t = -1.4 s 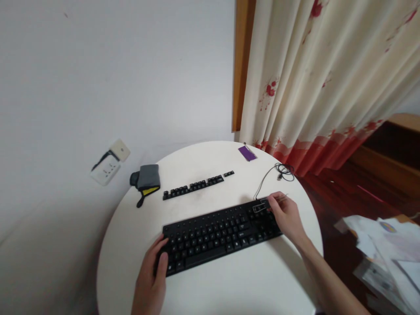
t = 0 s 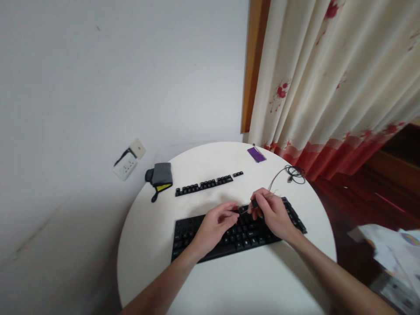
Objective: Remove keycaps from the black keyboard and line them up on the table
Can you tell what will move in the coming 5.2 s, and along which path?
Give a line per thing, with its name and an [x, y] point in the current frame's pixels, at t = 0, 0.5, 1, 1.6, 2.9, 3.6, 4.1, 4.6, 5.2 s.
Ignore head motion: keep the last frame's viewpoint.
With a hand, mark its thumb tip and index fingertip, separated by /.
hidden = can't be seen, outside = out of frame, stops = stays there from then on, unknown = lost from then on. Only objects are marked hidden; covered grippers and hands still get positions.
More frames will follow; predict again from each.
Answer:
wire keycap puller with black handle: [255, 204] [237, 208] [241, 207] [239, 211] [242, 176] [249, 168] [243, 167] [245, 166] [246, 169]
black keycap: [241, 210] [225, 212] [226, 210] [229, 211] [236, 179] stops
left hand: [237, 217]/[237, 206] [225, 208]/[225, 207] [224, 207]/[228, 206] [229, 213]/[228, 209] [215, 200]/[218, 205] stops
right hand: [255, 194]/[252, 202] [235, 206]/[232, 211] [243, 200]/[238, 206] [232, 214]/[228, 211] [240, 182]/[240, 181] [244, 172]/[244, 172] [239, 168]/[238, 172] [241, 168]/[240, 171] [245, 176]/[241, 174]

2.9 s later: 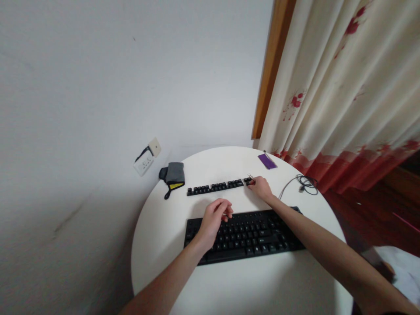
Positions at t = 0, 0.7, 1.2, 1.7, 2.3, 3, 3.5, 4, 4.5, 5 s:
wire keycap puller with black handle: [253, 181] [260, 173] [254, 172] [256, 171] [257, 175] [257, 172] [247, 170] [258, 164] [254, 173] [259, 174]
right hand: [250, 187]/[250, 186] [255, 177]/[255, 178] [250, 173]/[248, 177] [252, 173]/[251, 176] [255, 181]/[251, 179] [253, 177]/[252, 175] [245, 178]/[246, 176] [255, 168]/[253, 169] [252, 182]/[251, 176] [256, 182]/[255, 177]

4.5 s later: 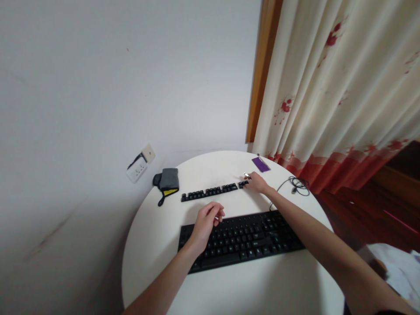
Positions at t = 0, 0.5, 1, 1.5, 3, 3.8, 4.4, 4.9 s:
wire keycap puller with black handle: [249, 177] [253, 177] [252, 179] [252, 179] [284, 210] [282, 209] [247, 209] [251, 214]
left hand: [222, 206]/[223, 211] [221, 205]/[223, 211] [221, 206]/[223, 211] [221, 206]/[224, 212] [225, 208]/[227, 213] [225, 207]/[227, 213] [231, 214]/[232, 212] [236, 221]/[236, 215]
right hand: [246, 185]/[245, 179] [250, 186]/[250, 181] [250, 185]/[250, 184] [250, 186]/[248, 183] [277, 205]/[277, 215] [274, 204]/[274, 214] [236, 205]/[236, 216] [242, 209]/[240, 220]

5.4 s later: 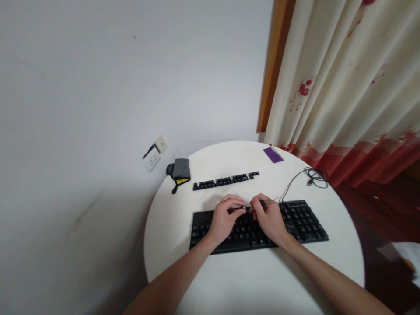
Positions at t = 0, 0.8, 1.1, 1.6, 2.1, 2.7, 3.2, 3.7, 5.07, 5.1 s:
wire keycap puller with black handle: [262, 204] [258, 201] [264, 177] [264, 176] [260, 173] [265, 168] [298, 191] [299, 200] [279, 187] [275, 187]
black keycap: [243, 207] [245, 199] [259, 181] [259, 180] [255, 177] stops
left hand: [245, 210]/[246, 207] [242, 205]/[239, 199] [231, 193]/[237, 204] [231, 193]/[236, 205] [231, 192]/[236, 205] [230, 192]/[236, 205] [231, 193]/[236, 205] [233, 193]/[237, 206] [240, 199]/[242, 197] [240, 200]/[242, 195]
right hand: [253, 199]/[251, 208] [249, 199]/[247, 198] [263, 182]/[261, 181] [262, 182]/[263, 182] [258, 179]/[259, 178] [260, 173]/[261, 174] [299, 181]/[293, 190] [291, 196]/[289, 206] [270, 183]/[267, 191] [266, 183]/[263, 191]

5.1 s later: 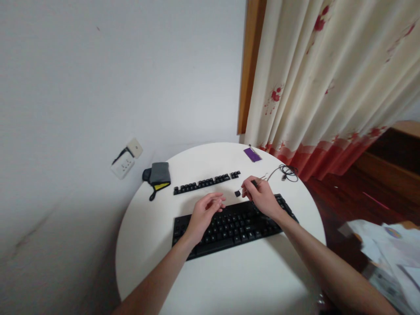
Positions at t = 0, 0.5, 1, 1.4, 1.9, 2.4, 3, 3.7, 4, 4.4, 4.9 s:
wire keycap puller with black handle: [253, 185] [240, 195] [239, 198] [240, 197] [232, 201] [239, 193] [248, 175] [246, 173] [245, 173] [246, 172] [261, 170]
black keycap: [238, 193] [224, 202] [223, 203] [222, 201] [221, 199] [227, 193] [243, 179] [240, 176] stops
left hand: [222, 200]/[224, 196] [223, 203]/[225, 199] [224, 203]/[225, 202] [224, 204]/[224, 201] [222, 203]/[220, 199] [216, 196]/[220, 195] [218, 197]/[222, 204] stops
right hand: [245, 181]/[243, 189] [231, 192]/[228, 200] [230, 195]/[229, 207] [233, 193]/[230, 203] [227, 202]/[221, 200] [230, 194]/[230, 194] [245, 181]/[246, 178] [243, 178]/[243, 177] [243, 178]/[242, 177] [243, 178]/[243, 176] [255, 170]/[248, 173]

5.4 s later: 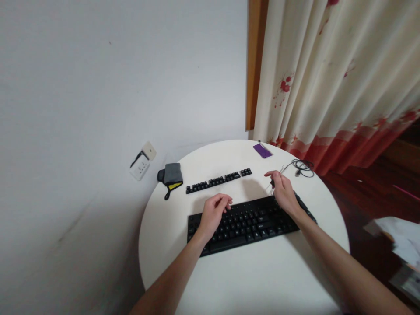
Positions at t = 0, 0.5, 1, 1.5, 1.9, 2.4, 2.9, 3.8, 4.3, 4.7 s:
wire keycap puller with black handle: [273, 182] [300, 186] [297, 192] [294, 195] [295, 193] [299, 190] [277, 189] [252, 204] [253, 203] [259, 198]
black keycap: hidden hidden hidden hidden hidden hidden [258, 198] [238, 205] [238, 205] [234, 201]
left hand: [229, 196]/[232, 202] [229, 195]/[232, 200] [229, 196]/[232, 201] [230, 196]/[233, 202] [230, 197]/[234, 202] [231, 197]/[235, 202] [237, 202]/[239, 196] [241, 209]/[239, 203] [241, 209]/[240, 203] [237, 204]/[237, 199]
right hand: [276, 172]/[266, 176] [291, 181]/[290, 188] [290, 188]/[287, 194] [285, 192]/[283, 198] [288, 189]/[286, 198] [291, 187]/[289, 197] [266, 186]/[262, 194] [242, 202]/[239, 208] [245, 199]/[242, 209] [253, 193]/[248, 201]

